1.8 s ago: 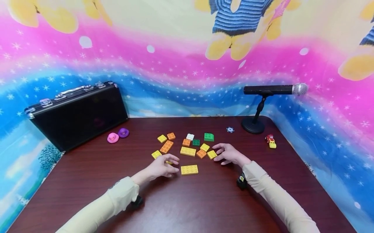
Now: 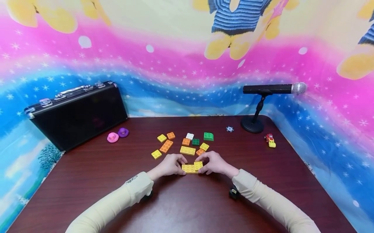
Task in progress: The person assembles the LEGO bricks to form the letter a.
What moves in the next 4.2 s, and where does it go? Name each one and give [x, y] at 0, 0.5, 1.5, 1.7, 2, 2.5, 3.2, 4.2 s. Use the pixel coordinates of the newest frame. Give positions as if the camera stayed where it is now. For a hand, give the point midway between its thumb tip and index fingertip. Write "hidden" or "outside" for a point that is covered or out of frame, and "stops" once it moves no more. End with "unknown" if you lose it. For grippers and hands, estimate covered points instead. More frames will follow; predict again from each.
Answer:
square yellow LEGO brick: hidden hidden hidden hidden hidden [170, 159] [178, 162] [181, 166]
left hand: [183, 168] [183, 170] [182, 169] [183, 169] [181, 165] [166, 160] [175, 163] [181, 168]

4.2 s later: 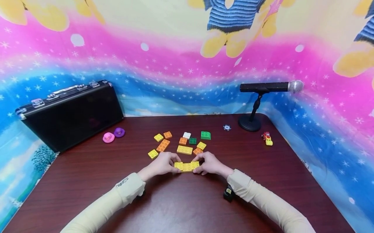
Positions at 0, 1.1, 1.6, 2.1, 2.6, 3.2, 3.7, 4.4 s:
square orange LEGO brick: [198, 151] [198, 151] [198, 151] [198, 151] [198, 151] [198, 151] [199, 152] [195, 163]

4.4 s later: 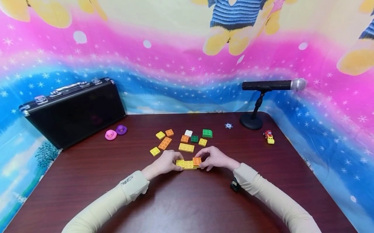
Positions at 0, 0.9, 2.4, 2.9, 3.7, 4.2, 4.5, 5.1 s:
square yellow LEGO brick: [155, 151] [155, 151] [155, 151] [155, 151] [179, 161] stops
left hand: [180, 165] [180, 165] [158, 148] [153, 151] [177, 162] stops

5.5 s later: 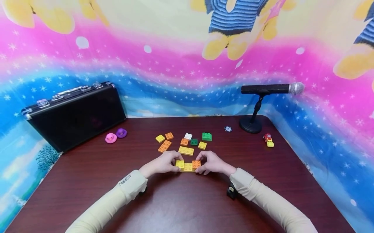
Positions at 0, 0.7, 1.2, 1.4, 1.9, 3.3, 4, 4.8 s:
square yellow LEGO brick: [202, 146] [202, 146] [201, 145] [201, 146] [197, 157] [196, 162] stops
left hand: [178, 166] [180, 166] [179, 166] [179, 166] [180, 166] [179, 166] [179, 167] [165, 138]
right hand: [193, 166] [201, 148] [198, 145] [197, 146] [194, 157] [191, 165] stops

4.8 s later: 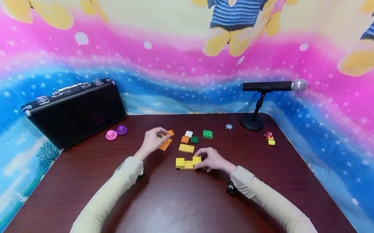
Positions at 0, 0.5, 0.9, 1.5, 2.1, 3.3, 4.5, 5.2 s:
square yellow LEGO brick: [161, 135] [161, 135] [160, 135] [161, 132] [180, 156] [179, 160] stops
left hand: [166, 136] [158, 134] [158, 134] [160, 132] [179, 156] [179, 161] stops

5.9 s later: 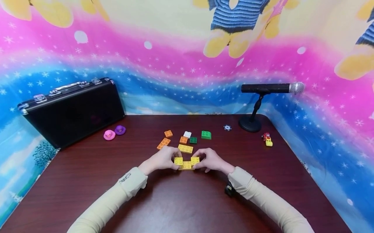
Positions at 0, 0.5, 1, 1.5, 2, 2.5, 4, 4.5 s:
dark green square LEGO brick: [193, 140] [193, 140] [193, 140] [192, 140] [192, 141] [192, 142] [179, 158] [178, 159]
right hand: [190, 163] [193, 141] [192, 141] [192, 141] [191, 141] [191, 142] [177, 159] [176, 160]

